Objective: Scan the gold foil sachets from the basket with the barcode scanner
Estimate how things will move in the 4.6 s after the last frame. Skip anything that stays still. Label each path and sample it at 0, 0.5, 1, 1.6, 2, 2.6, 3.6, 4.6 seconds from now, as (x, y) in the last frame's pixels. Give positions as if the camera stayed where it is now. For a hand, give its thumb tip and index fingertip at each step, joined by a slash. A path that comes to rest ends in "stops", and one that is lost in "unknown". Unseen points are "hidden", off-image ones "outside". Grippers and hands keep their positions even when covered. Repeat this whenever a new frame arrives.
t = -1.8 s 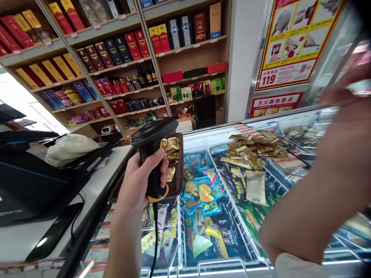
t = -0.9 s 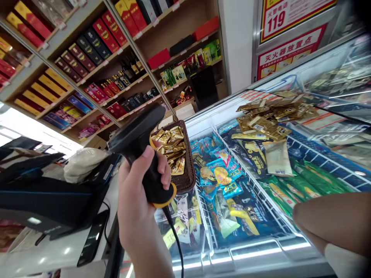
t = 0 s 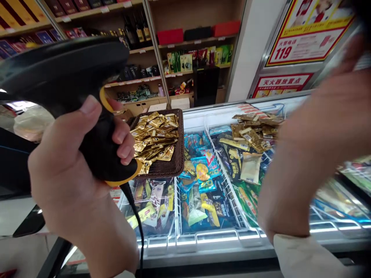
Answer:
black barcode scanner: (111, 118) (77, 117) (98, 115) hidden hidden hidden hidden outside
gold foil sachet: hidden hidden (163, 139) (182, 150) (245, 150) (266, 156) hidden hidden

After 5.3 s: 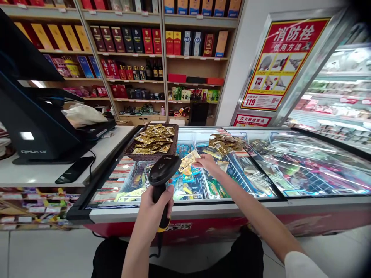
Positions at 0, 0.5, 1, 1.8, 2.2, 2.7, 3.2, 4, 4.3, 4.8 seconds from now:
black barcode scanner: (162, 184) (176, 178) (178, 170) (178, 175) (176, 176) (177, 172) (159, 172) (154, 172) (161, 176) (176, 181)
gold foil sachet: (188, 161) (196, 146) (194, 142) (195, 149) (203, 171) hidden hidden hidden hidden hidden
gold foil sachet: hidden hidden hidden hidden hidden hidden hidden (166, 148) (178, 149) (194, 159)
left hand: (175, 185)/(172, 187) (191, 180)/(185, 179) (192, 174)/(185, 179) (192, 179)/(186, 181) (190, 179)/(184, 184) (188, 176)/(183, 178) (168, 175)/(167, 177) (163, 173)/(163, 175) (171, 179)/(169, 179) (188, 183)/(184, 186)
right hand: (194, 158)/(196, 158) (200, 148)/(206, 150) (199, 147)/(203, 148) (199, 152)/(205, 153) (208, 172)/(211, 171) (213, 156)/(213, 156) (177, 143)/(175, 143) (172, 142)/(173, 143) (184, 149)/(186, 146) (194, 161)/(195, 160)

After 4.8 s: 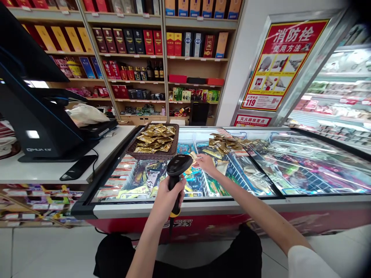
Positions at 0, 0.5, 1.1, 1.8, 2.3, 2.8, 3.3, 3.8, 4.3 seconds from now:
black barcode scanner: (177, 176) (183, 169) (187, 169) (183, 174) (176, 177) (158, 176) (158, 174) (161, 180) (162, 184)
gold foil sachet: (194, 158) (200, 142) (199, 144) (224, 136) hidden hidden hidden hidden hidden
gold foil sachet: hidden hidden hidden hidden hidden hidden (165, 143) (171, 146) (178, 147)
left hand: (188, 178)/(184, 181) (196, 175)/(190, 177) (200, 174)/(193, 177) (195, 175)/(188, 181) (186, 180)/(182, 184) (166, 178)/(165, 180) (163, 176)/(162, 179) (168, 183)/(168, 184) (173, 186)/(170, 188)
right hand: (194, 159)/(195, 158) (207, 146)/(210, 148) (205, 148)/(208, 151) (226, 138)/(229, 142) (198, 155)/(199, 155) (170, 143)/(167, 141) (170, 140)/(167, 140) (174, 145)/(176, 144) (183, 152)/(184, 150)

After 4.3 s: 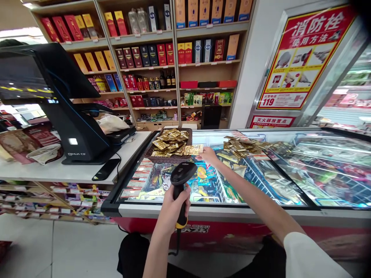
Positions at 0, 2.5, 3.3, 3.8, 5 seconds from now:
black barcode scanner: (181, 185) (193, 188) (166, 181) (169, 181) (175, 191)
gold foil sachet: hidden hidden hidden (173, 149) (198, 149)
left hand: (192, 187)/(188, 189) (205, 190)/(201, 191) (175, 181)/(174, 184) (174, 183)/(175, 185) (188, 194)/(184, 193)

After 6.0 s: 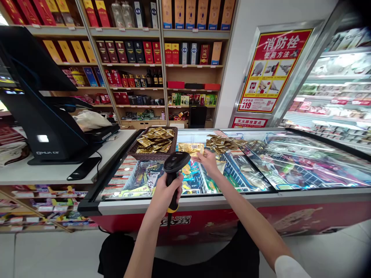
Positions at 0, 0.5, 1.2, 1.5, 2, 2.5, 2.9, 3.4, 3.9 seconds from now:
black barcode scanner: (174, 172) (172, 175) (167, 176) (161, 173) (153, 162) (151, 166) (164, 148) (180, 145) (181, 147)
gold foil sachet: (191, 149) (193, 166) hidden hidden hidden hidden hidden hidden hidden
gold foil sachet: hidden hidden hidden hidden hidden (159, 147) (180, 144) (194, 145) (196, 139)
left hand: (185, 175)/(180, 179) (182, 176)/(178, 180) (175, 176)/(173, 179) (169, 173)/(168, 176) (158, 163)/(158, 166) (156, 165)/(156, 168) (171, 150)/(168, 152) (186, 147)/(184, 148) (182, 149)/(182, 152)
right hand: (196, 152)/(200, 153) (197, 167)/(200, 167) unknown

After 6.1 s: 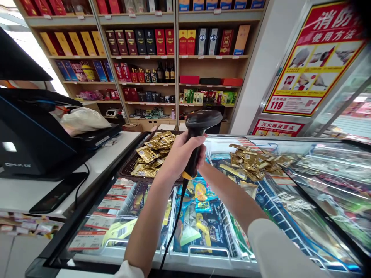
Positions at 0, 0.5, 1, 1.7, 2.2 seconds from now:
black barcode scanner: (198, 137) (185, 136) (180, 133) (199, 140) (206, 142)
left hand: (206, 138)/(204, 140) (190, 134)/(192, 136) (185, 132)/(188, 136) (214, 141)/(204, 143) (220, 150)/(211, 148)

